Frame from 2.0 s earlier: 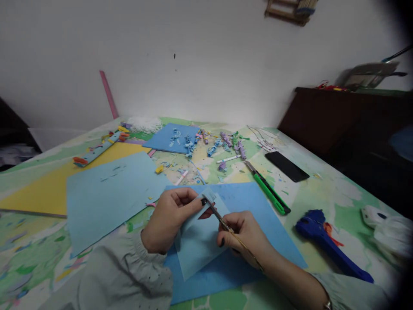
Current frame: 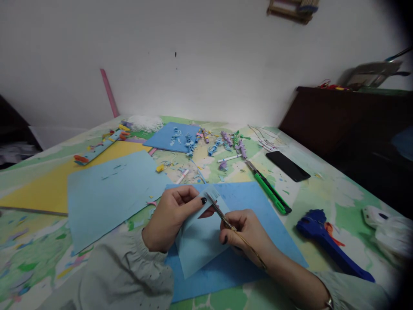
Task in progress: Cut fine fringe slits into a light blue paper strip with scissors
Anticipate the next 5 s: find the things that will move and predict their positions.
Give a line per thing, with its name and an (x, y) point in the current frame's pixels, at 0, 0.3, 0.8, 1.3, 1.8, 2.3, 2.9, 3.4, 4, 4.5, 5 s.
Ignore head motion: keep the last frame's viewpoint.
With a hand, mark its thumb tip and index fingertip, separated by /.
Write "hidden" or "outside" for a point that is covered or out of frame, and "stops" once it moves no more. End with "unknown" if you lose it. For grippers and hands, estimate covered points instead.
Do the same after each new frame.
right hand: (212, 239)/(231, 241) (210, 238)/(231, 240) (222, 232)/(227, 241) (214, 237)/(228, 239) (212, 237)/(224, 243) (221, 234)/(229, 242) (210, 238)/(227, 242) stops

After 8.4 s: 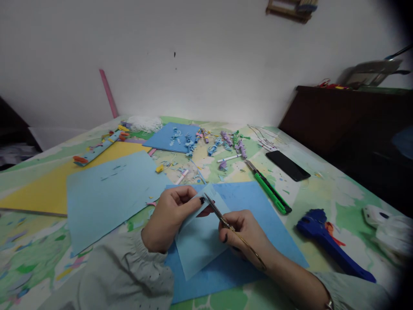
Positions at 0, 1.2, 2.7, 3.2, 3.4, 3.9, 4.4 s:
right hand: (210, 237)/(227, 241) (212, 234)/(229, 238) (218, 232)/(230, 239) (210, 238)/(227, 241) stops

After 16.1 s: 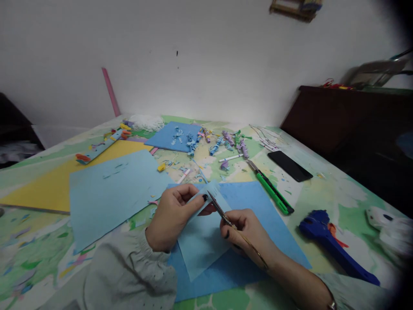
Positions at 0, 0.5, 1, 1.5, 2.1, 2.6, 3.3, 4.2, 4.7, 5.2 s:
gold-handled scissors: (232, 226) (231, 226) (231, 226) (231, 225) (251, 203) (252, 205) (254, 204) (251, 209) (245, 225) (245, 229)
light blue fringed paper strip: (202, 205) (202, 205) (202, 205) (202, 205) (198, 196) (219, 215) (218, 213) (207, 201) (202, 200) (203, 204)
left hand: (212, 196)/(208, 202) (210, 196)/(207, 202) (210, 195)/(207, 203) (211, 195)/(208, 202) (205, 192)/(203, 196) (219, 217)/(208, 223) (219, 214)/(214, 218) (213, 199)/(214, 208) (210, 196)/(210, 201) (212, 197)/(207, 205)
right hand: (215, 230)/(232, 238) (217, 229)/(233, 238) (210, 236)/(231, 239) (212, 235)/(234, 238) (233, 201)/(239, 211) (232, 214)/(241, 207) (234, 212)/(242, 205) (235, 209)/(236, 217) (235, 231)/(238, 242) (232, 237)/(235, 245)

